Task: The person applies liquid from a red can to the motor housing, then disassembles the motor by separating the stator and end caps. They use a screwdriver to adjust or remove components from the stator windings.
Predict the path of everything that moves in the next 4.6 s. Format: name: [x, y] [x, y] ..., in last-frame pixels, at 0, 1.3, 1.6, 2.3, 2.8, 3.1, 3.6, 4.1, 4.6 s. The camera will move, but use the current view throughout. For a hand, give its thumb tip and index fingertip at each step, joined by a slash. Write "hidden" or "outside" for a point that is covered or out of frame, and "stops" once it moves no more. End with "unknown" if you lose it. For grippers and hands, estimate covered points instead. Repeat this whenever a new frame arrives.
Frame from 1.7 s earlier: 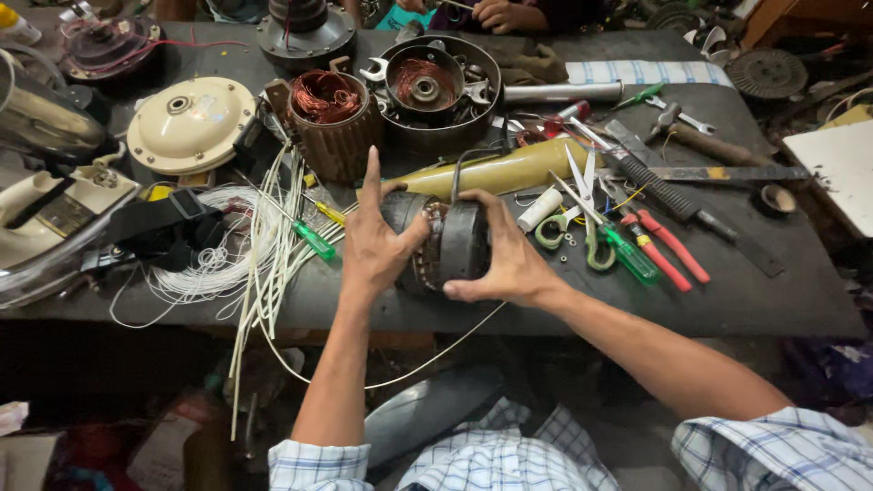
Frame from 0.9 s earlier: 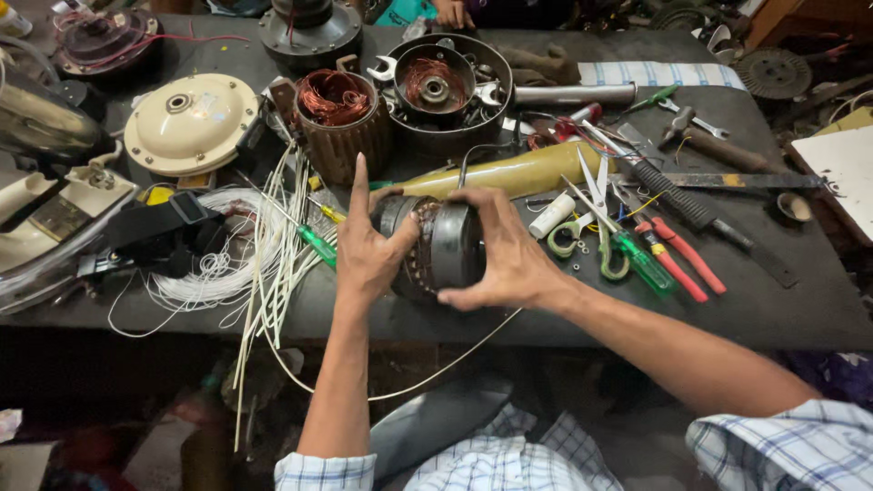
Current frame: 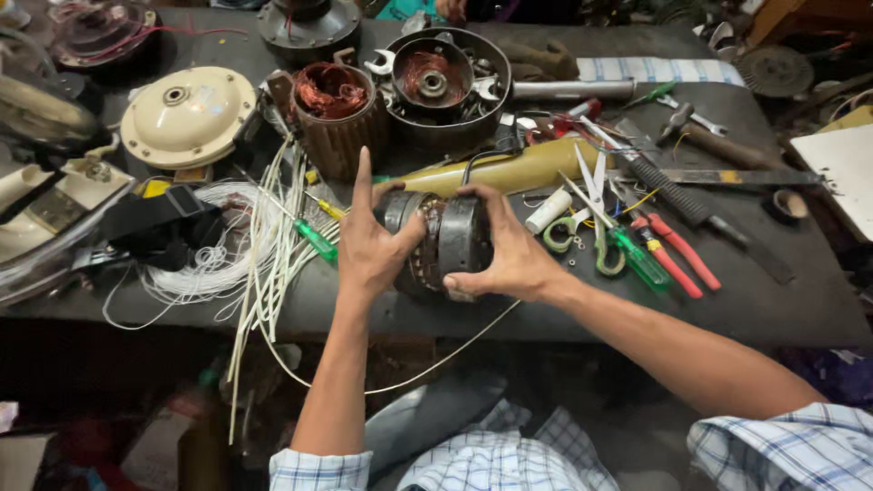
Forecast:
motor body with copper-wound stator: [411, 239] [411, 283] [413, 287] [440, 245] [439, 265] [434, 272] [417, 268] [428, 269] [438, 272]
dark motor end cap with cable: [462, 243] [467, 312] [469, 316] [497, 271] [491, 291] [488, 299] [476, 291] [492, 279] [497, 282]
left hand: [420, 211]/[358, 138] [415, 316]/[342, 242] [428, 315]/[376, 255] [448, 260]/[407, 186] [465, 304]/[400, 209] [453, 283]/[402, 217] [424, 274]/[389, 227] [433, 328]/[401, 206] [445, 323]/[411, 195]
right hand: [449, 284]/[461, 182] [486, 329]/[496, 233] [483, 337]/[484, 244] [469, 328]/[523, 201] [465, 366]/[516, 227] [462, 369]/[516, 232] [453, 343]/[490, 229] [470, 329]/[500, 221] [481, 332]/[506, 220]

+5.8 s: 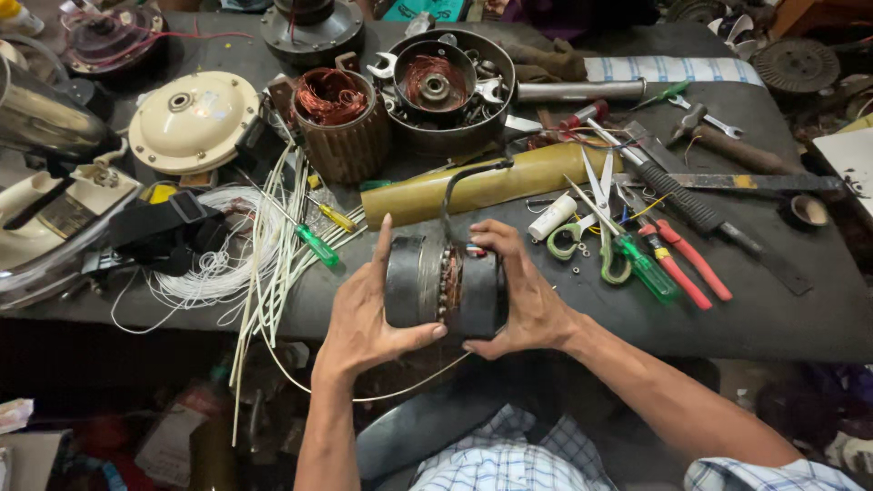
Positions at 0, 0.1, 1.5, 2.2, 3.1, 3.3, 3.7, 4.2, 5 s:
dark motor end cap with cable: [482, 292] [482, 290] [484, 291] [484, 301] [483, 300] [486, 298] [485, 300] [489, 304] [488, 308]
left hand: [442, 330]/[380, 215] [441, 327]/[379, 215] [445, 286]/[384, 199] [447, 287]/[388, 201] [442, 287]/[378, 200] [442, 283]/[375, 195] [446, 286]/[376, 197] stops
right hand: [469, 344]/[478, 235] [469, 341]/[479, 233] [472, 347]/[481, 237] [473, 351]/[483, 243] [478, 362]/[480, 259] [472, 351]/[484, 239] [472, 359]/[480, 244] [473, 358]/[488, 247] [475, 367]/[495, 253]

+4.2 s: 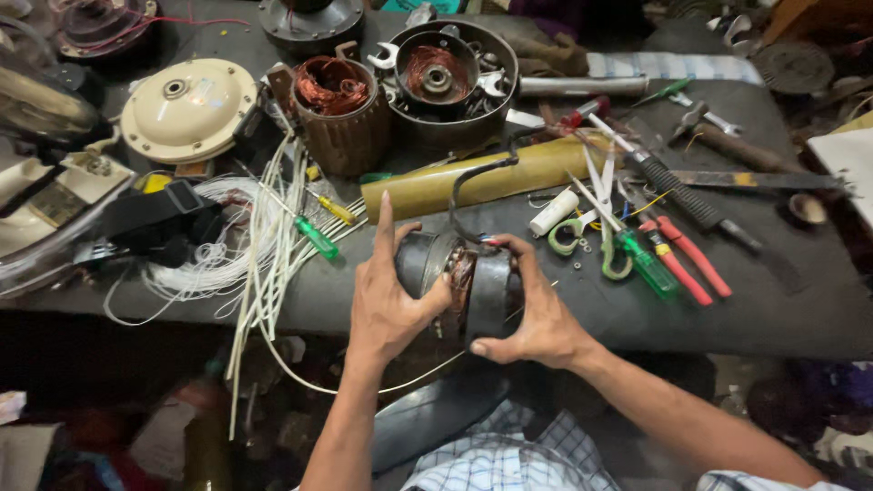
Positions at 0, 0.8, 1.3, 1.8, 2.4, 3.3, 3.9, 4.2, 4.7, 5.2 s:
dark motor end cap with cable: [492, 299] [492, 302] [498, 309] [492, 312] [489, 311] [491, 314] [494, 318] [490, 308] [488, 300] [486, 302]
left hand: [447, 282]/[379, 191] [450, 284]/[383, 189] [451, 287]/[385, 188] [453, 287]/[392, 191] [452, 285]/[394, 192] [454, 290]/[396, 194] [452, 290]/[397, 197] [451, 284]/[393, 195] [450, 282]/[388, 193] [445, 281]/[384, 192]
right hand: [476, 352]/[493, 241] [478, 361]/[499, 247] [479, 364]/[502, 252] [474, 371]/[502, 259] [470, 366]/[496, 245] [466, 366]/[502, 261] [477, 376]/[496, 268] [471, 361]/[500, 247] [474, 354]/[493, 243] [467, 354]/[491, 245]

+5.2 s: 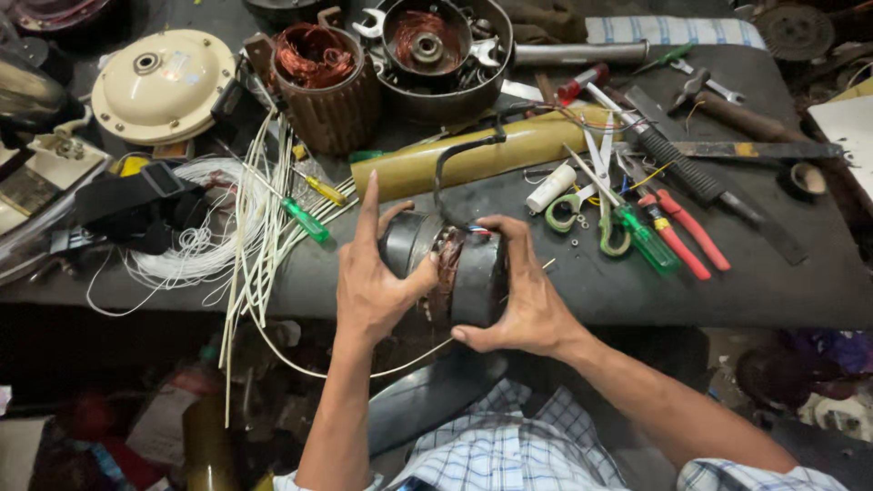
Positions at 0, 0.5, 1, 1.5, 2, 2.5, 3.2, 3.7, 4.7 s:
motor body with copper-wound stator: [420, 259] [421, 249] [430, 259] [425, 264] [433, 259] [438, 263] [446, 268] [453, 269] [460, 252]
dark motor end cap with cable: [479, 280] [481, 263] [490, 284] [487, 305] [491, 298] [495, 302] [503, 306] [506, 308] [524, 280]
left hand: [436, 258]/[369, 164] [436, 257]/[373, 165] [443, 263]/[377, 165] [441, 266]/[380, 168] [446, 268]/[385, 168] [454, 271]/[390, 168] [453, 276]/[394, 170] [463, 273]/[405, 166] [480, 229]/[442, 149]
right hand: [459, 333]/[484, 220] [466, 324]/[485, 209] [471, 345]/[492, 230] [469, 350]/[501, 240] [467, 350]/[499, 254] [471, 352]/[513, 238] [479, 357]/[521, 244] [507, 229]/[494, 203] [485, 352]/[556, 229]

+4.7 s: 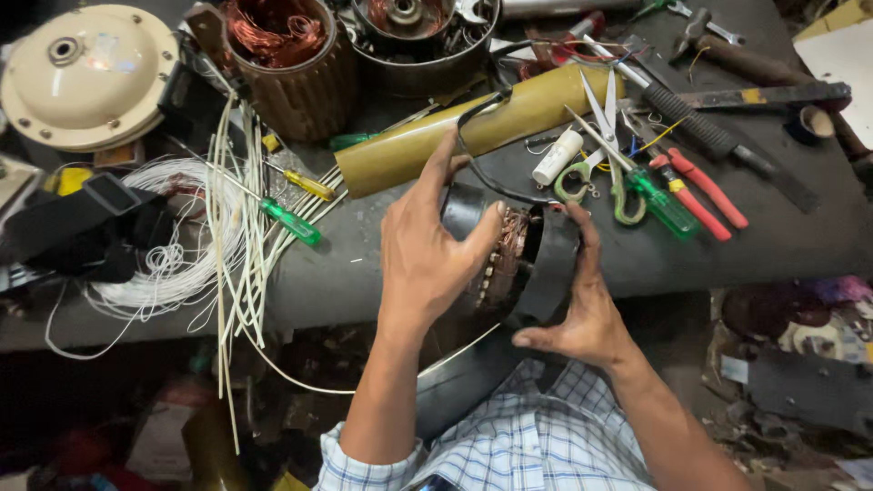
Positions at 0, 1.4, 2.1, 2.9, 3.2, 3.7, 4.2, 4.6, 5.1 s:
motor body with copper-wound stator: [482, 245] [499, 218] [506, 221] [484, 220] [476, 207] [470, 210] [479, 217] [518, 219] [515, 217]
dark motor end cap with cable: [548, 266] [574, 224] [566, 216] [547, 227] [550, 216] [545, 216] [554, 228] [588, 239] [585, 233]
left hand: [502, 217]/[450, 128] [522, 290]/[464, 149] [537, 268]/[456, 147] [509, 281]/[433, 136] [498, 260]/[426, 127] [489, 254]/[421, 132] [496, 263]/[428, 144] [528, 267]/[472, 136] [527, 263]/[479, 131]
right hand: [515, 349]/[577, 207] [579, 255]/[574, 162] [587, 259]/[577, 156] [523, 302]/[570, 144] [528, 289]/[555, 139] [537, 282]/[542, 145] [547, 296]/[555, 159] [570, 302]/[593, 167] [567, 300]/[605, 197]

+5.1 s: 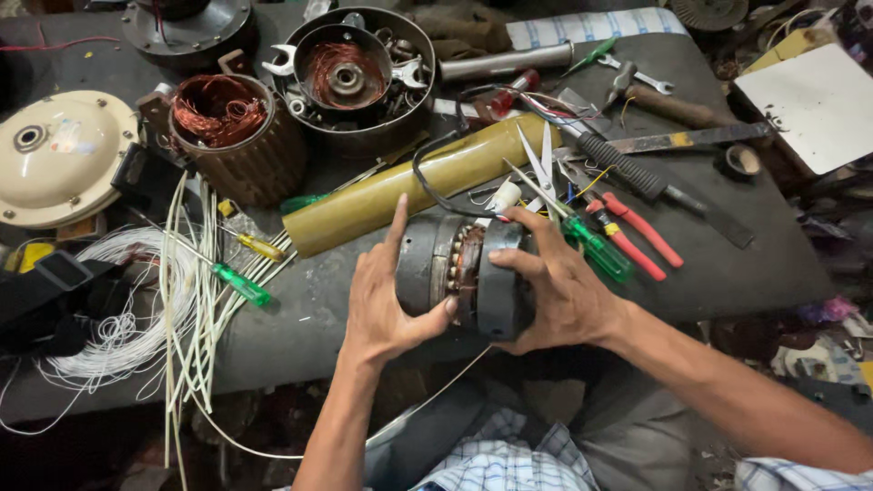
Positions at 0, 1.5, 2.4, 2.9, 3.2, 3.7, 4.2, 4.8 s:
motor body with copper-wound stator: [439, 269] [447, 273] [423, 265] [421, 263] [419, 268] stops
dark motor end cap with cable: [502, 280] [519, 284] [567, 286] [571, 272] [574, 275] [577, 282] [579, 283] [587, 283]
left hand: [455, 309]/[400, 196] [455, 322]/[408, 204] [422, 295]/[372, 201] [404, 293]/[368, 205] [395, 303]/[373, 211] [382, 300]/[375, 216] [378, 296]/[374, 216] [386, 295]/[362, 218]
right hand: [500, 340]/[504, 250] [500, 351]/[521, 229] [586, 329]/[577, 227] [622, 281]/[574, 266] [628, 287]/[575, 261] [634, 302]/[581, 274] [635, 316]/[590, 268] [645, 306]/[589, 252]

